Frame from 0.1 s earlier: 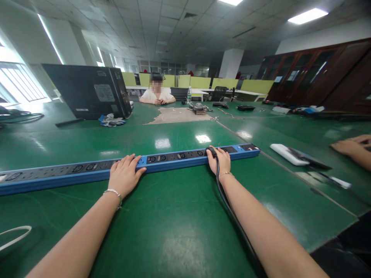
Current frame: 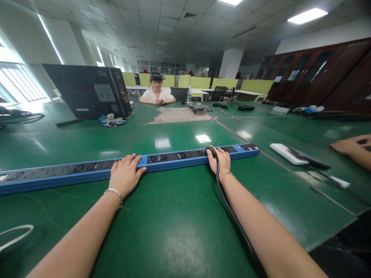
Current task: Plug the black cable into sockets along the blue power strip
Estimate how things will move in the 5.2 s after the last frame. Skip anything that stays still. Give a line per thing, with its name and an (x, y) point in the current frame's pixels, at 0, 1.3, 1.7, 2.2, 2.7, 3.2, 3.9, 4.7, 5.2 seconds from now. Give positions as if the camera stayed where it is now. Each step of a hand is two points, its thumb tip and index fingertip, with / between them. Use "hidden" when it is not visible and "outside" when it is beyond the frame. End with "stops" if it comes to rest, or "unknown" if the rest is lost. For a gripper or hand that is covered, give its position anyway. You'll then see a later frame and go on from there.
black power cable with plug: (225, 201) (198, 197) (191, 199) (184, 203) (181, 205) (180, 204) (177, 201) (175, 196) (175, 196)
right hand: (208, 151)/(209, 147) (175, 150)/(174, 149) (171, 150)/(172, 148) (169, 153)/(172, 149) (170, 156)/(174, 151) (171, 162)/(174, 150) (174, 164)/(174, 151) (176, 163)/(173, 151) (174, 163)/(176, 148)

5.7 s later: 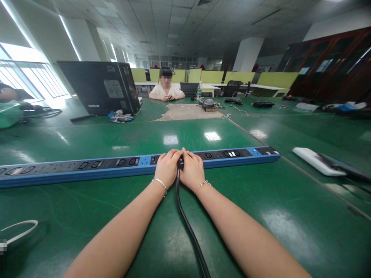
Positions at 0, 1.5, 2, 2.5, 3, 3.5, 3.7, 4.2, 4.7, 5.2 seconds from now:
black power cable with plug: (179, 203) (134, 212) (133, 212) (114, 204) (88, 215) (92, 219) (94, 219) (92, 221) (94, 217) (118, 211)
left hand: (178, 160)/(184, 153) (147, 164)/(150, 156) (148, 163)/(150, 156) (117, 151)/(115, 144) (107, 161)/(109, 153) (109, 166)/(112, 157) (109, 165)/(112, 157) (109, 166)/(113, 157) (107, 164)/(110, 155) (137, 159)/(141, 151)

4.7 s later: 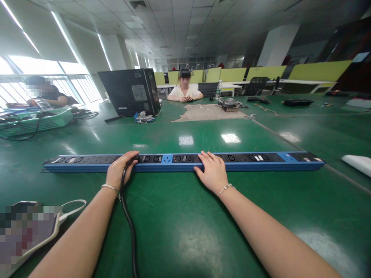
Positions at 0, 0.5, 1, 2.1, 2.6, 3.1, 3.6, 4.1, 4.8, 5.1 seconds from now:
black power cable with plug: (125, 205) (144, 203) (154, 202) (157, 204) (151, 198) (185, 200) (192, 203) (190, 203) (195, 204) (196, 206)
left hand: (135, 160)/(137, 152) (161, 157)/(164, 150) (167, 158)/(170, 151) (168, 162)/(171, 155) (165, 152)/(166, 145) (198, 155)/(200, 148) (200, 156)/(202, 150) (199, 157)/(203, 153) (197, 165)/(199, 151) (192, 166)/(189, 152)

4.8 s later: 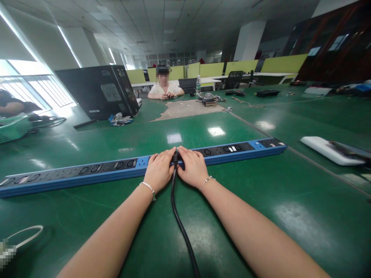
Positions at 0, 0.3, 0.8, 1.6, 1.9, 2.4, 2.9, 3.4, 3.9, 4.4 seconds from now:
black power cable with plug: (173, 204) (174, 205) (176, 206) (176, 203) (177, 204) (233, 195) (239, 198) (236, 199) (231, 202) (232, 203)
left hand: (175, 163)/(175, 148) (170, 165)/(166, 151) stops
right hand: (179, 165)/(176, 149) (174, 162)/(170, 152) (176, 159)/(170, 151) (174, 158)/(171, 151) (173, 157)/(172, 150) (217, 140)/(215, 136) (219, 145)/(216, 141) (217, 148)/(214, 142) (217, 151)/(213, 145) (216, 148)/(217, 143)

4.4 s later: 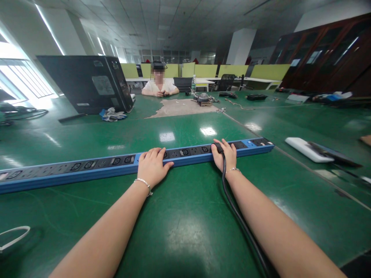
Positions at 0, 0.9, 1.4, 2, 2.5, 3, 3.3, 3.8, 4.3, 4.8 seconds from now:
black power cable with plug: (227, 197) (248, 192) (263, 194) (260, 196) (261, 194) (276, 193) (274, 193) stops
right hand: (213, 146)/(213, 141) (238, 135)/(235, 134) (244, 138)/(245, 140) (241, 143)/(245, 140) (242, 141)/(242, 140) (260, 138)/(259, 137) (255, 138)/(254, 137) unknown

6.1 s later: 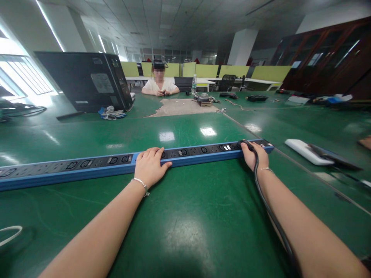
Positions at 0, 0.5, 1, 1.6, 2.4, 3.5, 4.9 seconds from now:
black power cable with plug: (262, 197) (260, 196) (241, 196) (234, 195) (227, 198) (228, 199) (191, 199)
right hand: (243, 145)/(243, 142) (244, 143)/(243, 143) (219, 144)/(218, 140) (215, 144)/(214, 144) (215, 148)/(216, 144) (215, 152)/(210, 144) (173, 152)/(172, 145)

